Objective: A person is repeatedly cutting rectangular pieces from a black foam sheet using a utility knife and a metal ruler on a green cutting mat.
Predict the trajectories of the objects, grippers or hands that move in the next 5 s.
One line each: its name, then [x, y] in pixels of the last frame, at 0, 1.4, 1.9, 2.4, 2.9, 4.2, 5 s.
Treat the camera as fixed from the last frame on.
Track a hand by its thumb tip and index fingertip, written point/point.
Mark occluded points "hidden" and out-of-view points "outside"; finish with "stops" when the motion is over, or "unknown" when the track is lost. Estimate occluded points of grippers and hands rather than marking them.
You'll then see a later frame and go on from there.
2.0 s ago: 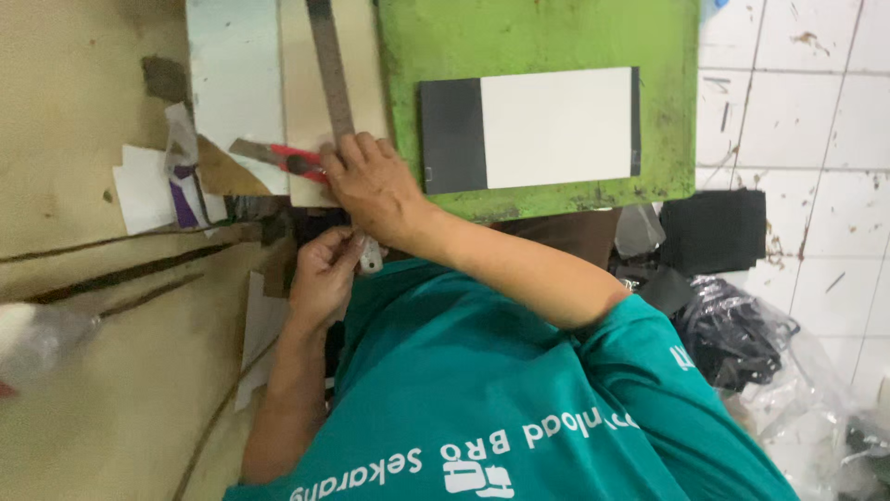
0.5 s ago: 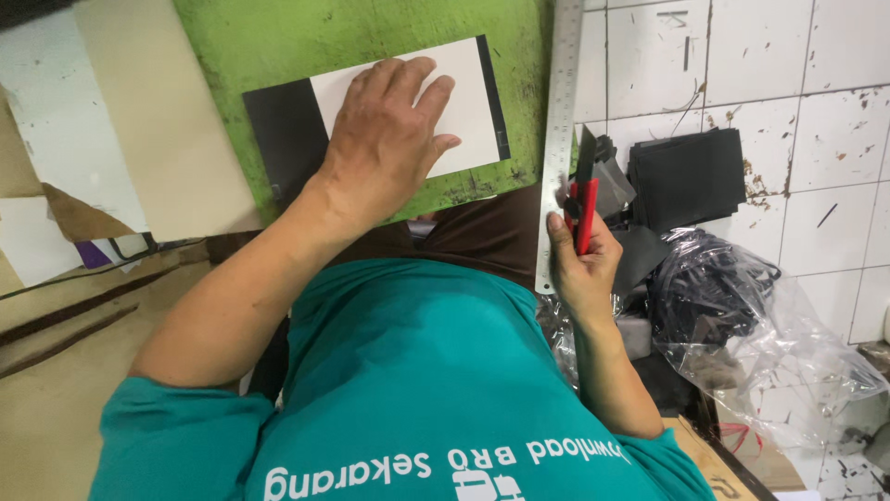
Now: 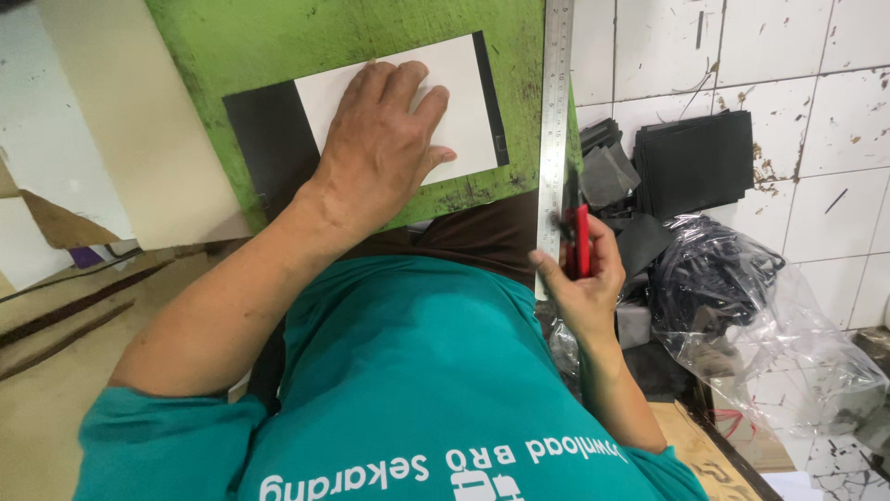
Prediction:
red utility knife: [580, 230] [571, 240] [567, 240] [570, 247] [505, 261] stops
metal ruler: [553, 139] [559, 111] [560, 122] [554, 123] [479, 132] [481, 141] [483, 140]
left hand: [452, 168]/[436, 103] [458, 198]/[435, 103] [456, 193]/[433, 105] [454, 178]/[429, 106] [452, 179]/[448, 78] [455, 176]/[458, 76] [454, 177]/[459, 74]
right hand: [536, 261]/[574, 225] [535, 263]/[570, 228] [529, 266]/[569, 224] [534, 264]/[573, 224] [491, 279]/[515, 238] stops

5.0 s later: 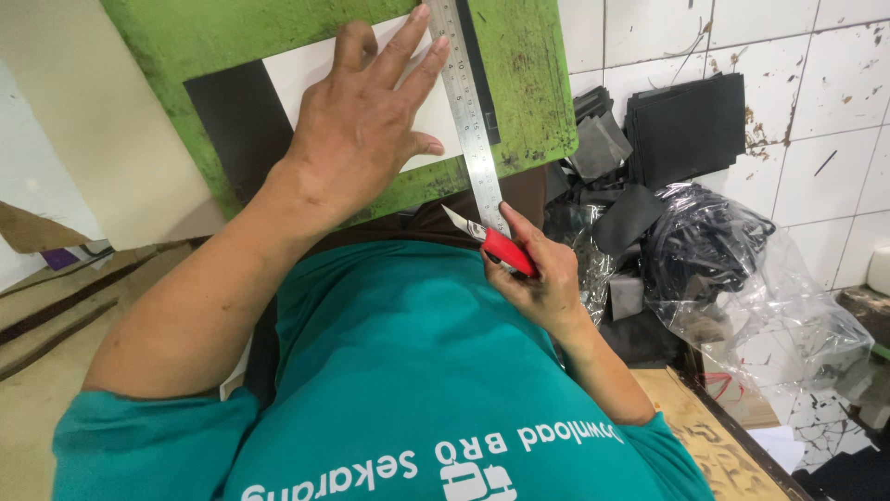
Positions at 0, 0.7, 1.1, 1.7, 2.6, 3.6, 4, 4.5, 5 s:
red utility knife: [498, 244] [495, 243] [496, 243] [498, 236] [491, 53] [556, 151] [483, 40] [512, 190] [509, 92]
metal ruler: [470, 120] [469, 120] [468, 119] [470, 122] [474, 127] [475, 136] [470, 131] [480, 149] [471, 132]
left hand: [441, 160]/[441, 48] [441, 162]/[441, 48] [443, 160]/[442, 46] [476, 156]/[440, 43] [475, 156]/[454, 45] [476, 157]/[447, 35] [469, 145]/[446, 56] [476, 149]/[438, 75] [475, 161]/[445, 69]
right hand: [487, 263]/[509, 218] [484, 263]/[507, 216] [485, 264]/[507, 217] [494, 262]/[509, 218] [507, 132]/[517, 68] [575, 242]/[585, 179] [506, 136]/[508, 56] [535, 275]/[528, 214] [500, 198]/[535, 110]

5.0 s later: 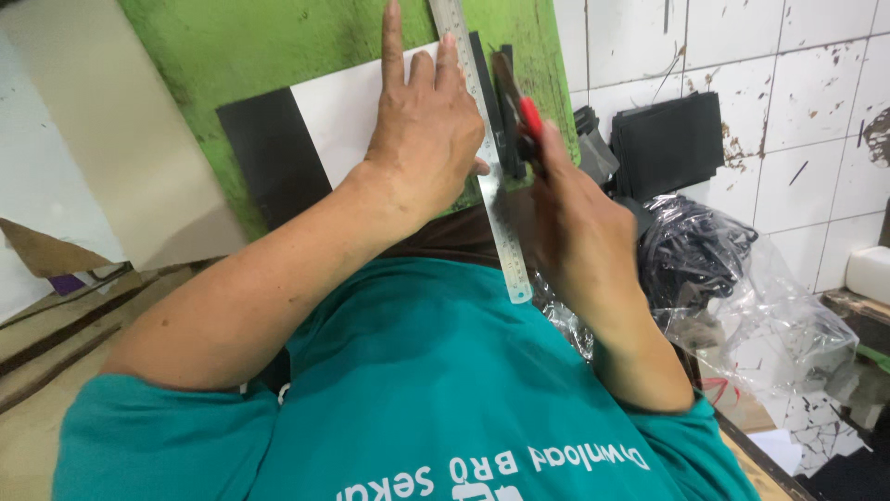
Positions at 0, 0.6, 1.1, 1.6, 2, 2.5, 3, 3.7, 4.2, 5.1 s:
red utility knife: [526, 114] [508, 130] [557, 179] [495, 74] [534, 213] [498, 66] [585, 116] [527, 48] [563, 101] [359, 217]
black foam offcut strips: [509, 111] [509, 111] [509, 111] [509, 111] [509, 111] [509, 111] [509, 111] [509, 111] [509, 111] [209, 268]
left hand: [488, 177]/[459, 94] [484, 173]/[459, 77] [490, 175]/[460, 72] [478, 151]/[462, 91] [492, 175]/[460, 71] [486, 173]/[466, 82] [489, 180]/[460, 84] [491, 179]/[463, 110] [465, 136]/[445, 164] [169, 258]/[184, 263]
right hand: [518, 210]/[551, 129] [535, 219]/[521, 140] [576, 261]/[582, 199] [484, 173]/[510, 85] [563, 309]/[551, 231] [483, 175]/[512, 75] [551, 174]/[579, 143] [510, 125]/[531, 108] [499, 181]/[540, 178] [349, 277]/[376, 238]

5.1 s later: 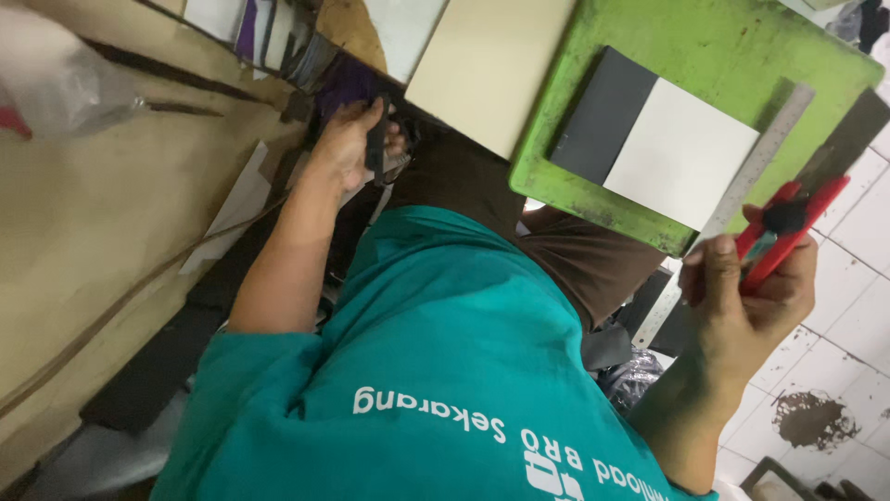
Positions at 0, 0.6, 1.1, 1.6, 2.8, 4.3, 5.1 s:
red utility knife: [795, 209] [733, 291] [772, 331] [727, 323] [642, 339] [692, 408] [822, 294]
metal ruler: [726, 212] [710, 219] [806, 238] [740, 270] [660, 291] [703, 378] [817, 269]
green cutting mat: [688, 118] [688, 118] [688, 118] [685, 124] [670, 197] [661, 205] [640, 164]
white template card: [681, 153] [681, 153] [681, 153] [679, 159] [689, 222] [696, 226] [682, 148]
black foam sheet stack: [604, 116] [604, 116] [604, 116] [570, 111] [575, 239] [607, 290] [695, 241]
left hand: [385, 107]/[387, 120] [466, 201]/[451, 200] [584, 47]/[585, 27] outside [524, 179]/[542, 135] [699, 72]/[726, 20] [532, 124]/[515, 76]
right hand: [727, 240]/[748, 229] [665, 298]/[706, 311] [706, 309]/[770, 315] [668, 304]/[676, 301] [588, 324]/[604, 331] [652, 381]/[661, 397] [773, 269]/[775, 279]

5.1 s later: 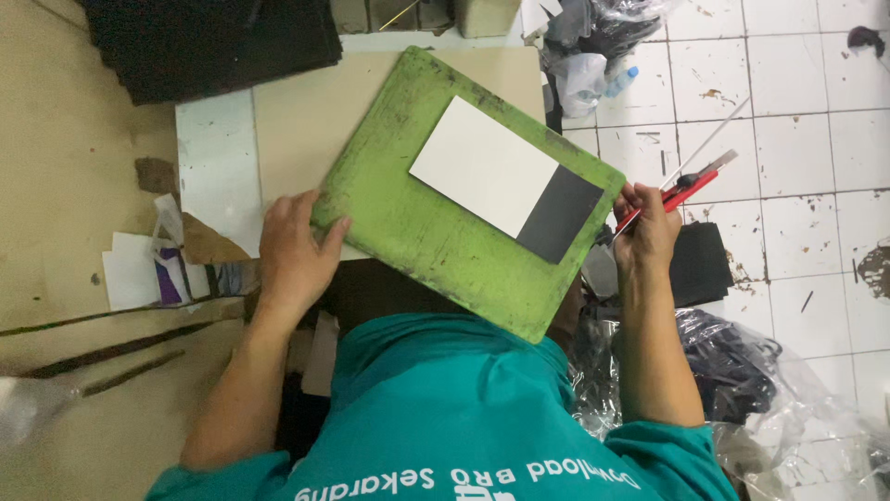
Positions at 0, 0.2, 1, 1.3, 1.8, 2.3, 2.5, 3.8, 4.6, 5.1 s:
red utility knife: [688, 188] [662, 132] [605, 39] [623, 83] [629, 155] [581, 259] [575, 263] [533, 125] [479, 122] [481, 125]
metal ruler: [681, 170] [648, 124] [586, 60] [600, 74] [608, 133] [576, 196] [564, 201] [537, 231] [536, 224] [535, 218]
green cutting mat: [470, 192] [453, 183] [445, 167] [440, 164] [435, 188] stops
white template card: [483, 166] [458, 158] [435, 138] [426, 136] [425, 154] [426, 145] [425, 148] [419, 154] stops
black foam sheet stack: [560, 214] [546, 186] [515, 115] [503, 114] [514, 138] [510, 128] stops
left hand: [347, 226]/[319, 203] [343, 264]/[304, 232] [360, 308]/[340, 284] [361, 296]/[357, 298] [347, 308]/[341, 301] [459, 183]/[452, 145] [472, 175]/[464, 141] [397, 166]/[386, 131] [373, 190]/[358, 146] [379, 196]/[363, 144]
right hand: [639, 195]/[650, 199] [615, 146]/[627, 148] [574, 66]/[579, 72] [574, 120]/[596, 130] [573, 198]/[593, 190] [558, 280]/[576, 256] [559, 280]/[576, 254] [518, 155]/[539, 132] [477, 156]/[486, 138] [480, 157]/[488, 140]

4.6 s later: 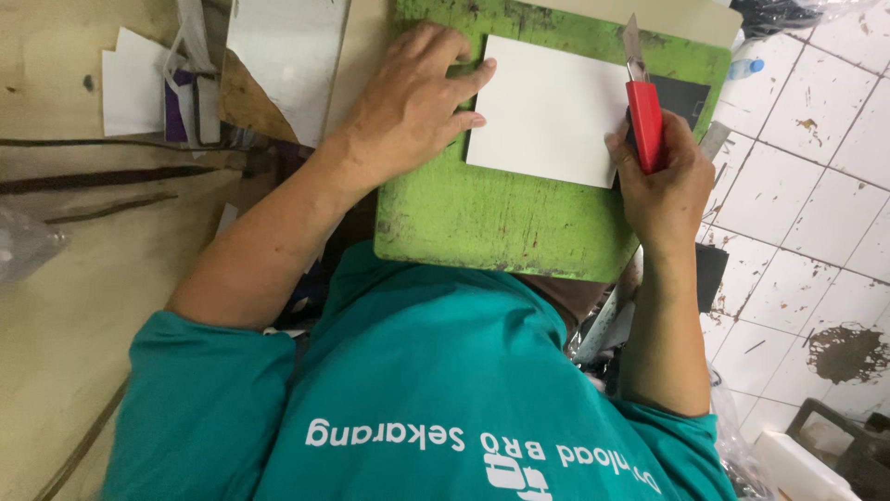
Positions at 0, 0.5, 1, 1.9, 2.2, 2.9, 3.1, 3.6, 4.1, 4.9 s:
red utility knife: [642, 104] [642, 107] [644, 106] [622, 338] [600, 308] [569, 269] stops
metal ruler: [642, 253] [644, 245] [652, 258] [648, 237] [654, 183] [612, 152] [614, 149] [614, 153] [611, 161] [610, 160]
white template card: [549, 111] [548, 109] [564, 114] [569, 108] stops
left hand: [478, 132]/[490, 71] [481, 141]/[493, 68] [550, 155]/[545, 107] [580, 178]/[610, 113] [580, 179]/[616, 110] [580, 179]/[626, 99] stops
right hand: [618, 144]/[638, 127] [617, 146]/[638, 130] [621, 144]/[643, 129] [585, 331]/[608, 356] [572, 304]/[630, 282] [565, 291]/[601, 254] stops

